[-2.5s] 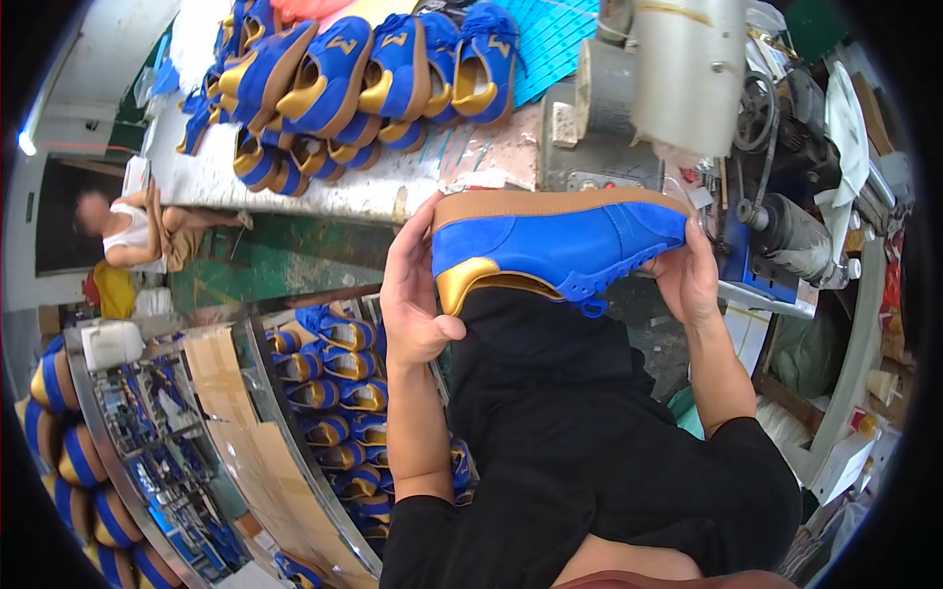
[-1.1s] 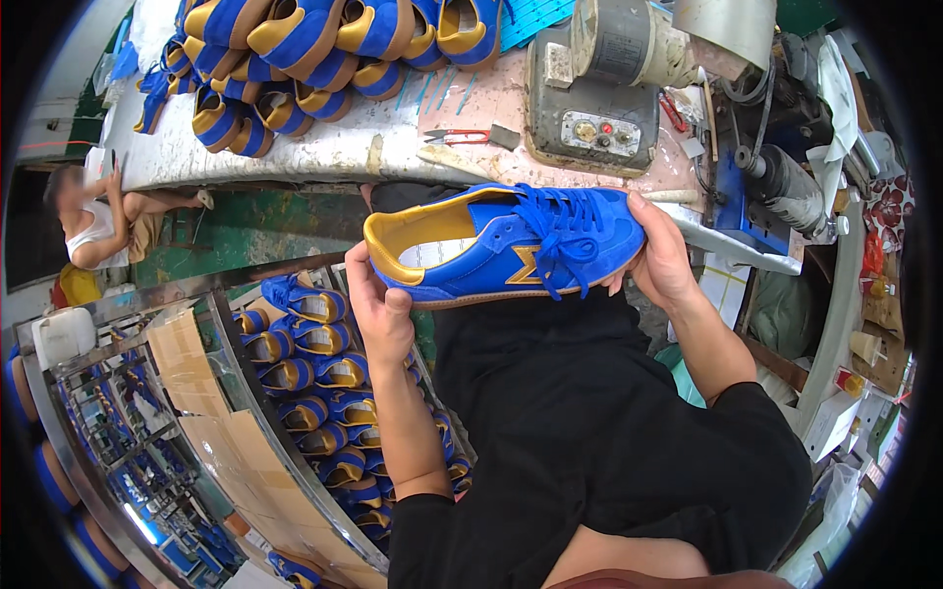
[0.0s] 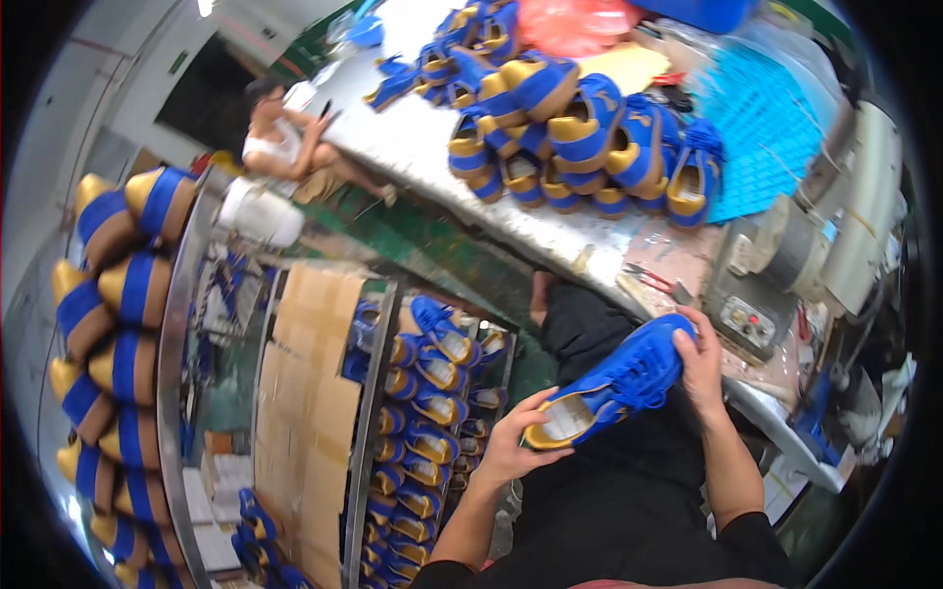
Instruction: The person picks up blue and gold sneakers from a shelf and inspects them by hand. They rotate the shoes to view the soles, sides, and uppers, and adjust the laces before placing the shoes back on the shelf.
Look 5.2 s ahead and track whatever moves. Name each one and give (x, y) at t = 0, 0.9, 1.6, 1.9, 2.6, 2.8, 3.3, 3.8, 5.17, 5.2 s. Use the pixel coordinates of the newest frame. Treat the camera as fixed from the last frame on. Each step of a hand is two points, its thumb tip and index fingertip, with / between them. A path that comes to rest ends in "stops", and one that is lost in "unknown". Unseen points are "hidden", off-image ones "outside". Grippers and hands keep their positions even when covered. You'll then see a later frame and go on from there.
blue and gold sneaker: (611, 386) (679, 141) hidden hidden hidden hidden (680, 152) stops
blue and gold sneaker: hidden hidden outside outside (515, 445) (628, 425) (781, 376) (801, 360) (771, 366) (778, 368)
left hand: (569, 452)/(549, 417) (693, 168)/(648, 138) (323, 561)/(322, 566) outside (482, 519)/(459, 511) (559, 490)/(539, 472) (691, 410)/(668, 306) (719, 378)/(699, 289) (719, 335)/(720, 289) (726, 335)/(727, 293)
right hand: (678, 332)/(675, 312) (679, 395)/(672, 395) (649, 358)/(646, 364) (635, 353)/(636, 361) (622, 412)/(605, 350) (690, 432)/(694, 333) (809, 438)/(837, 348) (830, 418)/(847, 350) (837, 426)/(830, 372) (841, 429)/(835, 375)

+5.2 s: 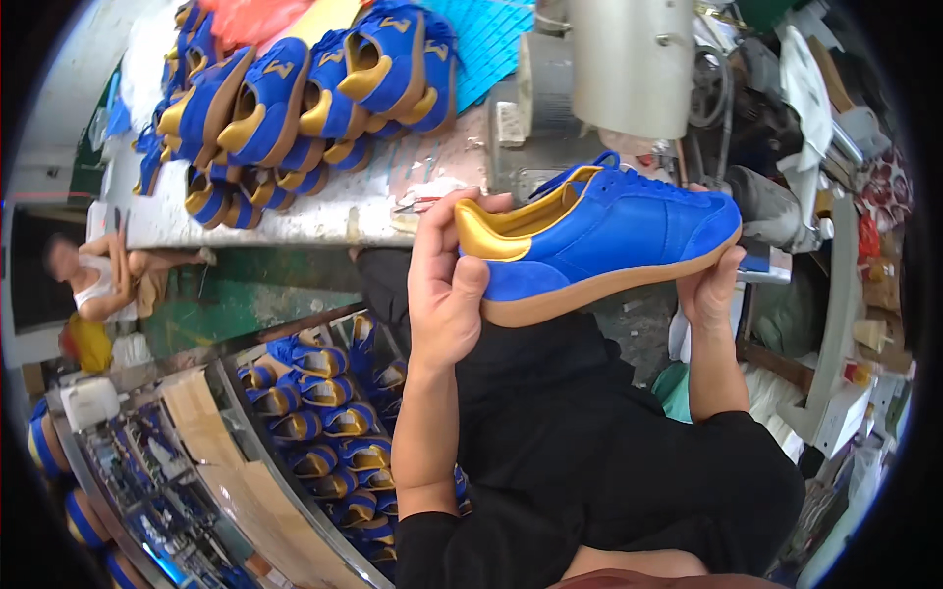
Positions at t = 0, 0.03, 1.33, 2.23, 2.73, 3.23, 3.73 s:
blue and gold sneaker: (592, 243) (604, 241) (491, 279) (469, 343) (471, 338) (457, 313) (518, 220)
left hand: (472, 259)/(473, 188) (480, 256)/(485, 187) (349, 304)/(358, 250) (456, 403)/(451, 378) (479, 407)/(472, 402) (424, 380)/(416, 371) (385, 273)/(369, 255)
right hand: (743, 257)/(702, 191) (752, 256)/(710, 192) (628, 272)/(612, 191) (516, 308)/(504, 244) (534, 321)/(495, 247) (589, 222)/(532, 204) (676, 164)/(610, 136)

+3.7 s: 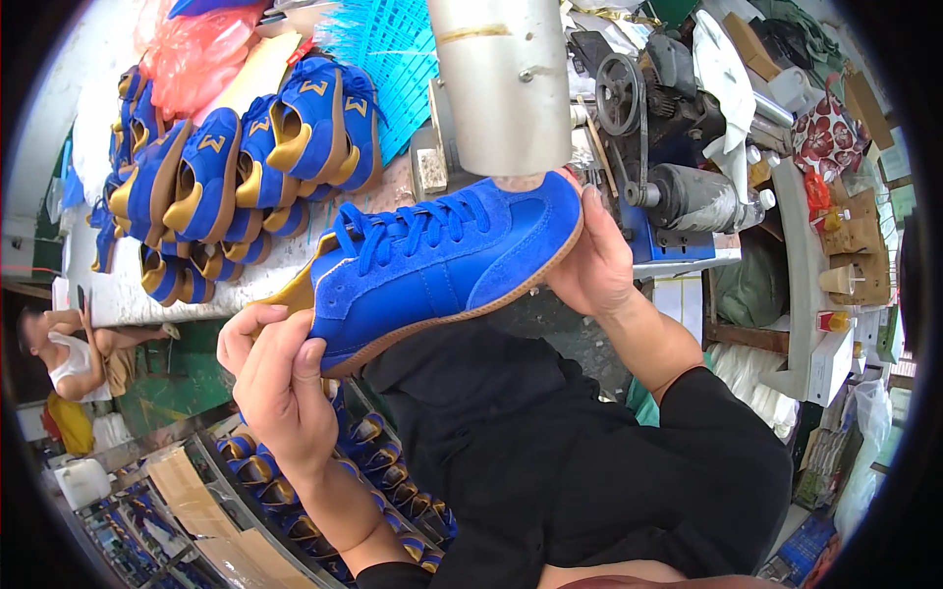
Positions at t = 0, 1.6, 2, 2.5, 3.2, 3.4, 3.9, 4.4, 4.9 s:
blue and gold sneaker: (435, 268) (413, 238) (440, 287) (452, 319) (468, 322) (487, 313) (564, 250) (554, 225) (537, 222)
left hand: (326, 333)/(310, 318) (321, 305)/(307, 286) (384, 372)/(347, 352) (508, 417)/(504, 390) (396, 427)/(326, 350) (417, 413)/(330, 324) (463, 348)/(378, 216) (399, 293)/(345, 183) (362, 268)/(334, 180)
right hand: (591, 180)/(524, 166) (584, 184)/(513, 160) (564, 229)/(508, 197) (563, 255)/(510, 227) (616, 229)/(555, 205) (647, 222)/(584, 202) (727, 213)/(682, 179) (722, 208)/(671, 174) (711, 207)/(652, 172)

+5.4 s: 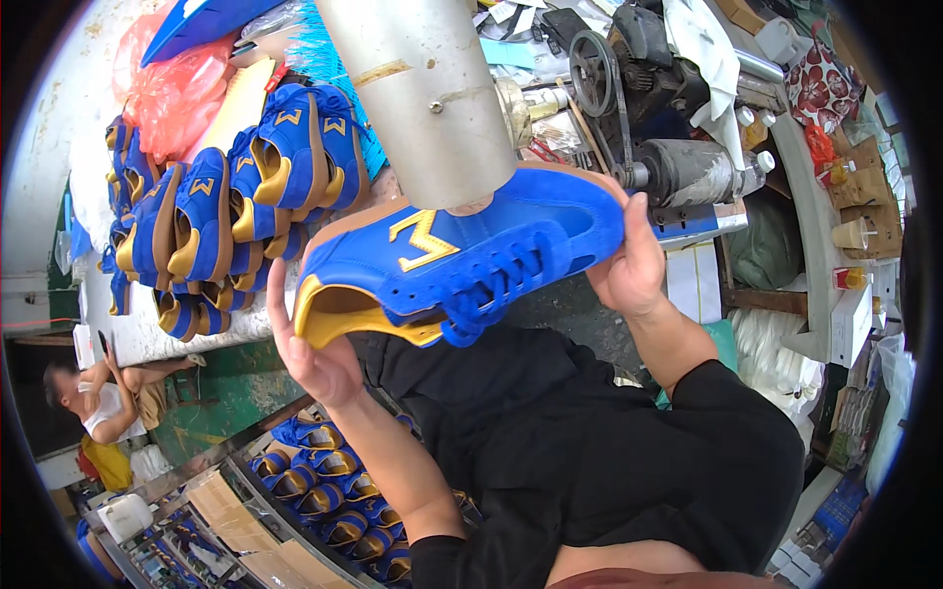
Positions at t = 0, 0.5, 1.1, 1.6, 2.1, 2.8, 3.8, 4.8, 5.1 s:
blue and gold sneaker: (464, 258) (407, 320) (409, 318) (450, 312) (422, 363) (355, 388) hidden hidden hidden
blue and gold sneaker: hidden hidden hidden hidden hidden hidden outside (352, 579) (407, 464)
left hand: (292, 339)/(278, 262) (242, 442)/(248, 371) (238, 443)/(242, 384) (310, 429)/(315, 360) (406, 456)/(320, 417) (369, 483)/(339, 437) (375, 544)/(371, 540) (445, 584)/(424, 588) (498, 492)/(465, 491)
right hand: (644, 191)/(568, 170) (560, 224)/(479, 212) (590, 202)/(496, 209) (589, 209)/(512, 205) (522, 225)/(465, 223) (397, 304)/(367, 285) (452, 314)/(453, 315) (419, 388)/(402, 370) (456, 383)/(414, 320)

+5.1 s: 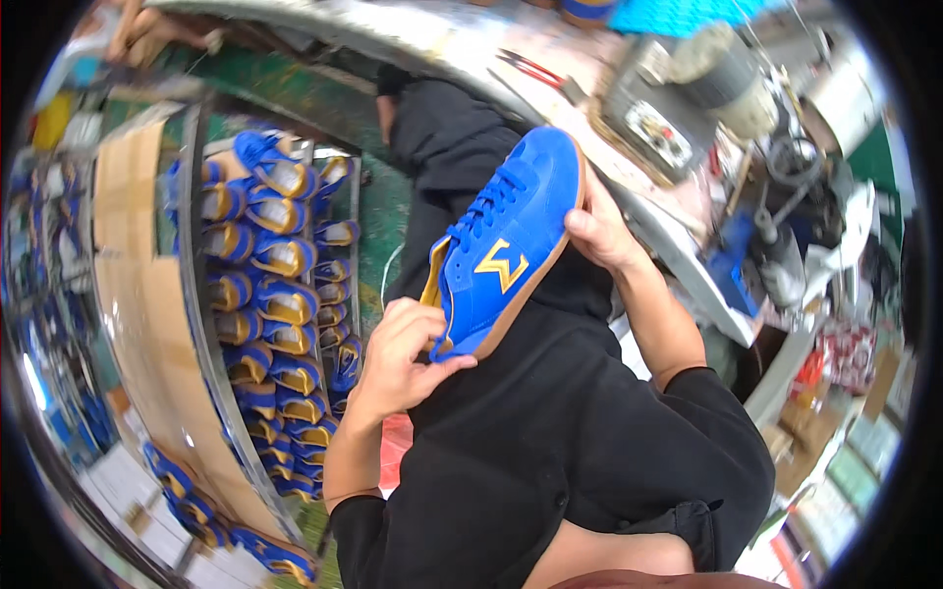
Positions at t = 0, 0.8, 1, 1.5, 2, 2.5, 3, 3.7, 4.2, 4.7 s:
blue and gold sneaker: (508, 247) (737, 214) (804, 212) (858, 211) (837, 186) (845, 181) (831, 157) (807, 164) (796, 161) (847, 164)
left hand: (472, 364)/(445, 338) (552, 240)/(535, 156) (605, 217)/(580, 122) (696, 144)/(658, 71) (703, 68)/(677, 49) (612, 51)/(599, 26) (547, 28)/(558, 23) (521, 106)/(512, 65) (437, 173)/(396, 86) (405, 149)/(338, 37)
right hand: (581, 220)/(549, 139) (740, 248)/(730, 198) (787, 261)/(772, 199) (822, 259)/(808, 212) (809, 249)/(798, 217) (799, 237)/(789, 197) (797, 199)/(773, 165) (788, 213)/(773, 160) (774, 217)/(743, 132) (791, 208)/(748, 123)

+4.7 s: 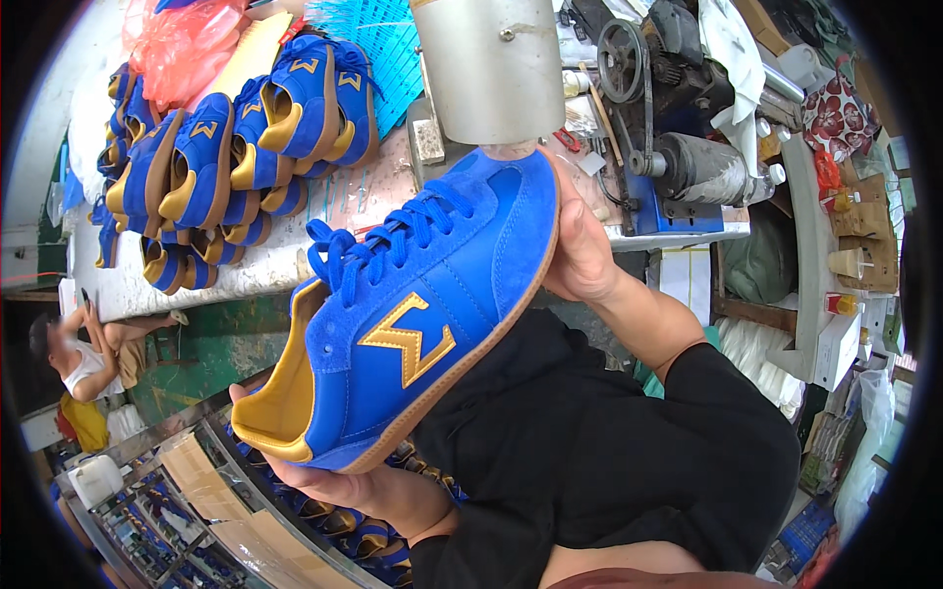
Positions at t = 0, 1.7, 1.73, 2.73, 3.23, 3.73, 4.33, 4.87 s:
blue and gold sneaker: (413, 312) (432, 321) (429, 320) (483, 292) (551, 234) (507, 214) (400, 331) (456, 367)
left hand: (279, 481)/(229, 405) (276, 502)/(273, 364) (267, 500)/(269, 363) (424, 404)/(315, 312) (468, 335)/(368, 193) (361, 284)/(330, 188) (295, 416)/(319, 355) (425, 404)/(414, 384)
right hand: (583, 205)/(502, 138) (576, 172)/(488, 179) (577, 169)/(487, 178) (638, 157)/(554, 156) (732, 163)/(662, 136) (697, 169)/(621, 137) (508, 217)/(466, 216) (475, 248)/(454, 265)

